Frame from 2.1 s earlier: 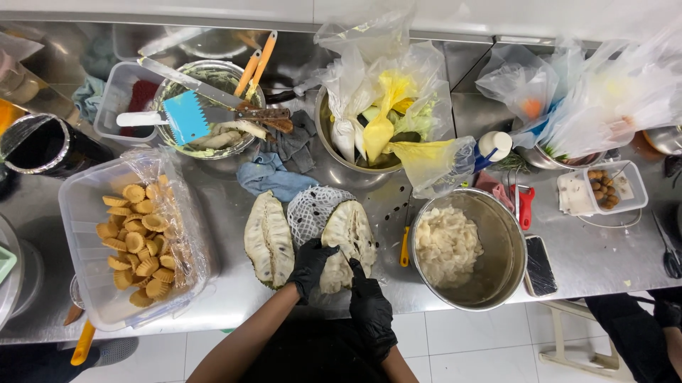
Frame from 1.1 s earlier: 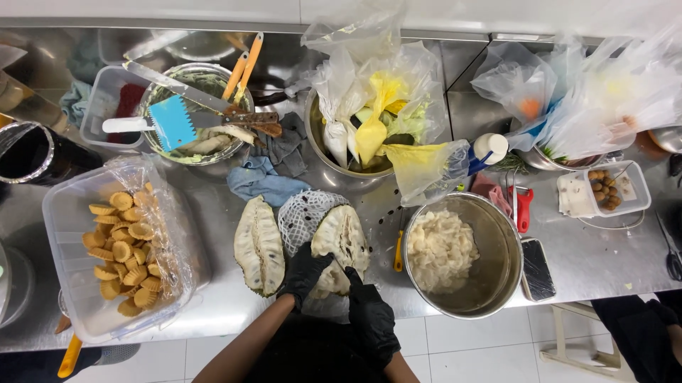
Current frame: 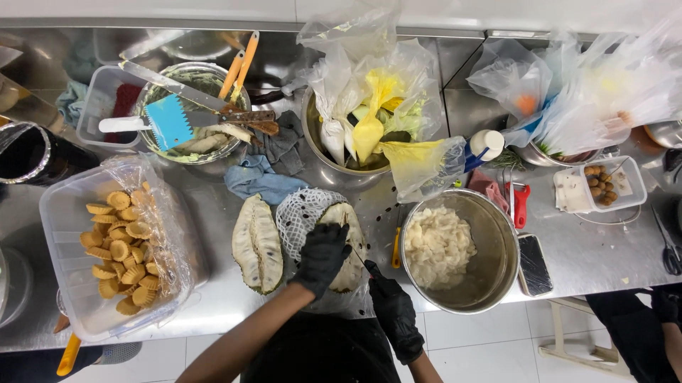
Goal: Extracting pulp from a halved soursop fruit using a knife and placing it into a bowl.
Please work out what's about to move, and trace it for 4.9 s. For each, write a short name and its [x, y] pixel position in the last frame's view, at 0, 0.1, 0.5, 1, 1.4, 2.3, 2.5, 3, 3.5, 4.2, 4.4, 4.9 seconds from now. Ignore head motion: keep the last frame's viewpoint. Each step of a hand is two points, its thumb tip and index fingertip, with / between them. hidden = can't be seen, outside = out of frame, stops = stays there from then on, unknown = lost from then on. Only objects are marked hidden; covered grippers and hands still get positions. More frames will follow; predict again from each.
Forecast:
red-handled paring knife: [363, 263] [364, 262] [375, 268] [374, 276] [361, 271] [328, 257] [325, 242] [312, 243] [326, 259] [345, 279] [347, 273] [339, 264]
small bit of soursop pulp: hidden hidden [356, 241] [359, 256] [351, 256] [312, 246] [299, 241] [293, 243] [388, 251] hidden hidden hidden
left hand: [348, 247]/[346, 227] [333, 229]/[330, 235] [354, 246]/[357, 240] [360, 260]/[369, 258] [344, 267]/[346, 257] [306, 251]/[312, 249] [293, 243]/[299, 245] [285, 243]/[295, 246] [376, 265]/[391, 238] [345, 235]/[341, 227] [323, 266]/[321, 247] [312, 266]/[327, 250]
right hand: [374, 287]/[370, 274] [375, 287]/[371, 275] [382, 293]/[381, 268] [382, 303]/[381, 275] [373, 299]/[373, 274] [342, 281]/[336, 263] [332, 265]/[330, 243] [320, 264]/[315, 243] [339, 278]/[335, 265] [354, 295]/[347, 274] [350, 288]/[344, 266] [350, 286]/[341, 262]

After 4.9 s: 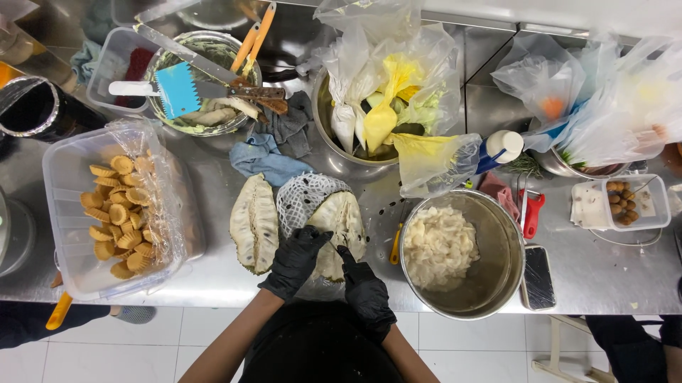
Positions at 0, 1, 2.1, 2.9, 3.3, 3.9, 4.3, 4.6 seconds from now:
red-handled paring knife: [338, 250] [333, 246] [340, 241] [342, 245] [380, 259] [377, 269] stops
left hand: [310, 248]/[328, 234] [311, 238]/[314, 230] [303, 245]/[303, 237] [318, 253]/[317, 245] [312, 261]/[307, 250] [323, 266]/[307, 244] [321, 261]/[314, 249] [323, 261]/[316, 261]
right hand: [347, 273]/[341, 248] [344, 265]/[335, 243] [347, 257]/[343, 237] [347, 258]/[344, 240] [381, 282]/[383, 256] [322, 278]/[315, 248] [324, 279]/[321, 247] [322, 277]/[321, 246]

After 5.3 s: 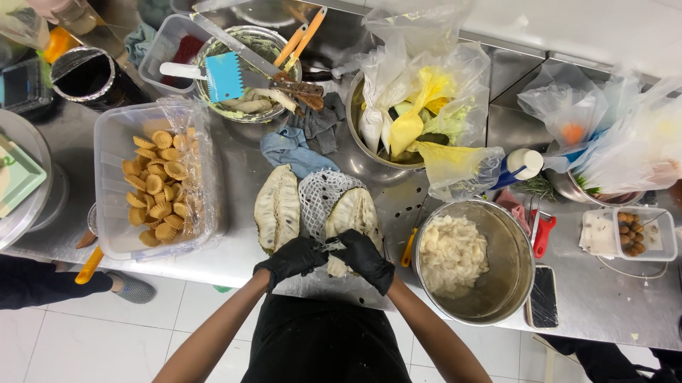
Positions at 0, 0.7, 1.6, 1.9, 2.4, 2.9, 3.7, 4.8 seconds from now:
left hand: [327, 257]/[316, 264] [330, 251]/[333, 256] [334, 256]/[335, 251] [330, 257]/[333, 255] [330, 267]/[335, 256] [326, 254]/[329, 254] [334, 258]/[336, 260] [335, 274]/[337, 263]
right hand: [334, 252]/[336, 240] [331, 266]/[335, 231] [340, 258]/[342, 245] [349, 256]/[348, 251] [338, 261]/[341, 253] [347, 263]/[349, 254] [336, 265]/[341, 256] [330, 275]/[337, 262]

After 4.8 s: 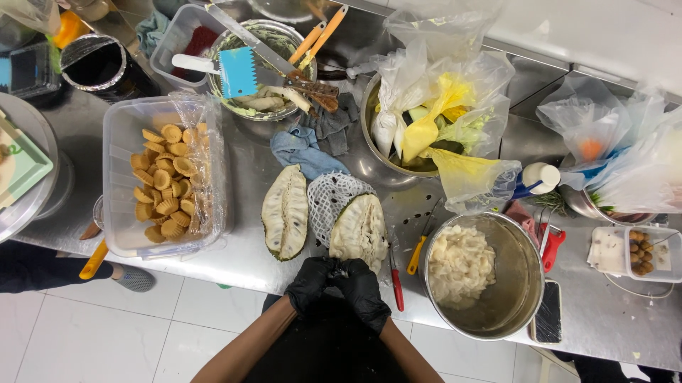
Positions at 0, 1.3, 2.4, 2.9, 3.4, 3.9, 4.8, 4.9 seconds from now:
chunk of white soursop pulp: [338, 272] [345, 274] [339, 272] [335, 276] [342, 271] [455, 278] [463, 279] [459, 283]
left hand: [338, 278]/[340, 267] [336, 273]/[339, 267] [338, 273]/[343, 271] [333, 280]/[338, 276] [326, 266]/[332, 265] [319, 268]/[325, 248] [448, 262]/[461, 265] [439, 267]/[453, 267]
right hand: [334, 280]/[341, 266] [340, 282]/[346, 272] [343, 278]/[346, 265] [339, 283]/[340, 266] [352, 260]/[353, 252] [461, 279]/[474, 257] [473, 280]/[486, 262] [461, 281]/[473, 256]

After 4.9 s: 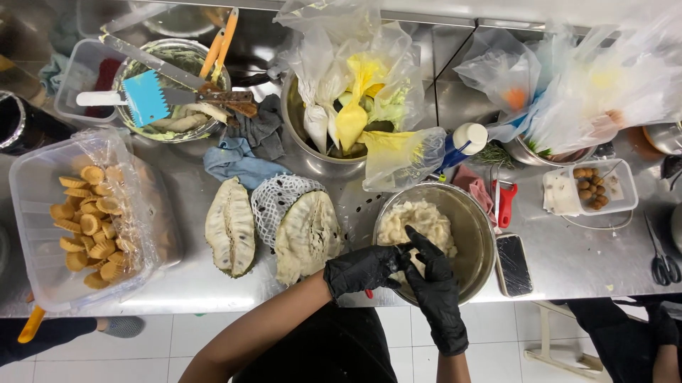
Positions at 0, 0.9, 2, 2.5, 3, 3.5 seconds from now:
left hand: [391, 251]/[407, 247] [293, 266]/[288, 253] [298, 268]/[294, 254] [297, 260]/[294, 252] [295, 258]/[291, 245] [300, 262]/[297, 248]
right hand: [407, 261]/[413, 234] [286, 269]/[278, 251] [298, 248]/[295, 235] [293, 253]/[293, 246] [288, 248]/[284, 234] [301, 241]/[300, 233]

